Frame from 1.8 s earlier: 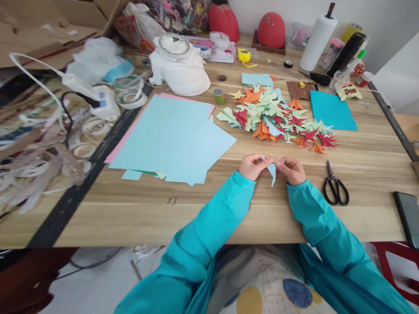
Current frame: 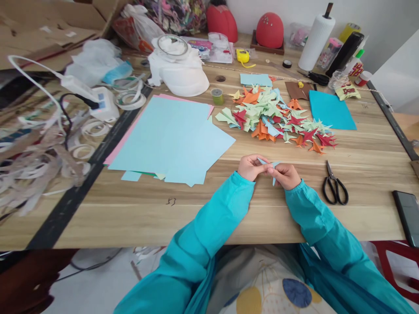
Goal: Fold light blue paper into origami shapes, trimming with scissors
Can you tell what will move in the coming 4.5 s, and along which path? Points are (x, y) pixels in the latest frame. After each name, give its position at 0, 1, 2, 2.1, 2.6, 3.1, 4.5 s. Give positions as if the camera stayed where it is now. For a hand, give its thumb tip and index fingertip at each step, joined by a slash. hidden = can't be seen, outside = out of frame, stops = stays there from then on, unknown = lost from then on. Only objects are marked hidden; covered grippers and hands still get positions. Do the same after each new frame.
small light blue origami piece: (273, 168) (269, 164) (269, 163) (269, 161) (269, 163) (268, 166) (271, 155)
left hand: (275, 166)/(269, 164) (270, 161)/(265, 159) (271, 160)/(264, 160) (271, 160)/(263, 159) (275, 165)/(272, 163) (272, 156)/(272, 164) (274, 158)/(271, 154)
right hand: (268, 171)/(275, 182) (270, 168)/(273, 181) (270, 167)/(273, 178) (272, 163)/(275, 175) (274, 162)/(277, 171) (273, 163)/(276, 173) (273, 157)/(274, 154)

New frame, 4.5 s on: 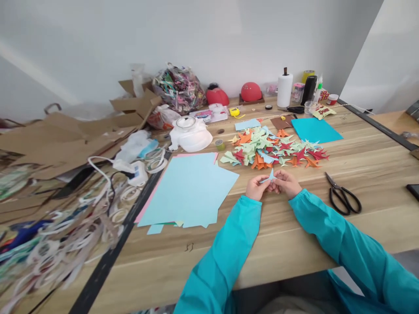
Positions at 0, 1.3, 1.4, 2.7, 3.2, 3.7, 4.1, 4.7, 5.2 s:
left hand: (274, 180)/(271, 177) (271, 182)/(268, 180) (271, 182)/(268, 179) (273, 183)/(270, 181) (272, 182)/(269, 180) (269, 180)/(269, 178) (269, 181)/(268, 178) (265, 181)/(268, 178) (261, 181)/(267, 177)

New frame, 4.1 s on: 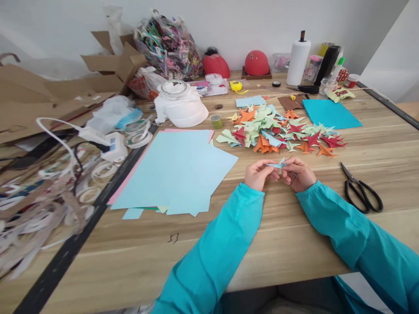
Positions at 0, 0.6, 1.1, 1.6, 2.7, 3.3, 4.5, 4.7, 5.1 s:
left hand: (277, 168)/(275, 164) (272, 167)/(275, 164) (266, 167)/(274, 163) (282, 170)/(282, 166) (281, 170)/(278, 167) (279, 177)/(275, 171) (282, 174)/(277, 170) (281, 172)/(277, 163) (281, 171)/(275, 160)
right hand: (283, 167)/(286, 165) (283, 168)/(286, 166) (284, 167)/(287, 165) (283, 170)/(285, 168) (280, 174)/(286, 173) (279, 178)/(283, 172) (279, 170)/(285, 166) (282, 167)/(284, 163) (277, 168)/(282, 171)

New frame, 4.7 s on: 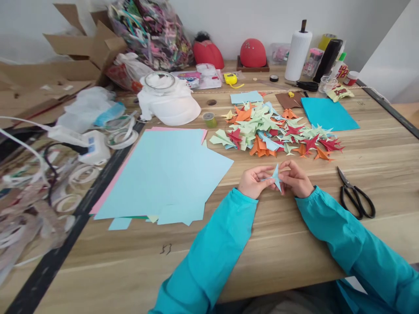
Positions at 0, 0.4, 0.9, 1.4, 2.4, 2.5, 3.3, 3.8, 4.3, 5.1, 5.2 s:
left hand: (279, 181)/(275, 169) (278, 179)/(273, 165) (271, 168)/(273, 178) (276, 171)/(273, 179) (275, 172)/(273, 178) (273, 170)/(271, 176) (268, 166)/(269, 175) (274, 169)/(270, 174) (271, 167)/(269, 175) (278, 172)/(272, 179) (277, 172)/(272, 179)
right hand: (280, 175)/(282, 169) (275, 175)/(280, 177) (276, 174)/(278, 178) (274, 177)/(277, 183) stops

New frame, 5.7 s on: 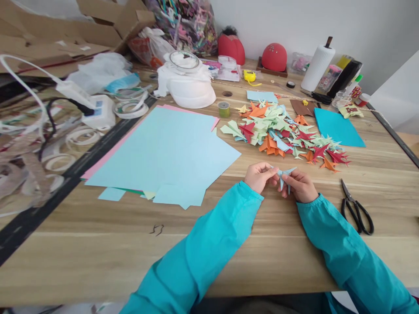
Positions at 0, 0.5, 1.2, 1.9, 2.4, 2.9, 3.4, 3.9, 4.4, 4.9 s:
left hand: (282, 167)/(275, 174) (271, 158)/(271, 169) (287, 174)/(282, 178) (279, 164)/(277, 171) (280, 166)/(277, 174) (281, 168)/(277, 174) (286, 174)/(280, 177) (287, 176)/(281, 176) (288, 175)/(282, 178) (289, 178)/(280, 182)
right hand: (283, 176)/(281, 182) (283, 176)/(281, 184) (281, 180)/(282, 182) (286, 175)/(284, 180) (284, 177)/(283, 181) (291, 171)/(282, 181) (288, 174)/(284, 181) (284, 177)/(283, 181) stops

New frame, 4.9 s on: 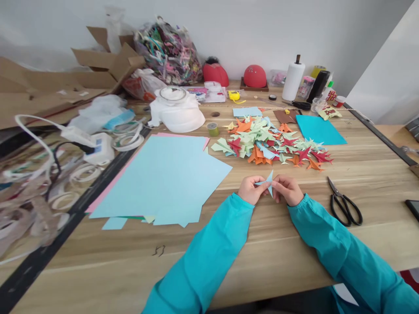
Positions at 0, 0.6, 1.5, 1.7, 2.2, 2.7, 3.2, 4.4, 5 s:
small light blue origami piece: (269, 182) (271, 181) (272, 172) (272, 174) (268, 175) (271, 179) (272, 182) (274, 186) (272, 186)
left hand: (274, 183)/(269, 187) (271, 181)/(265, 183) (274, 177)/(270, 174) (277, 180)/(272, 174) (267, 176)/(263, 173) (272, 183)/(269, 176) (273, 183)/(270, 177) (274, 183)/(272, 181) (275, 188)/(271, 182)
right hand: (271, 182)/(273, 189) (274, 181)/(274, 185) (274, 175)/(274, 177) (271, 181)/(272, 177) (277, 177)/(280, 178) (273, 182)/(273, 182) (273, 184)/(274, 181) (277, 185)/(278, 183) (277, 186)/(274, 188)

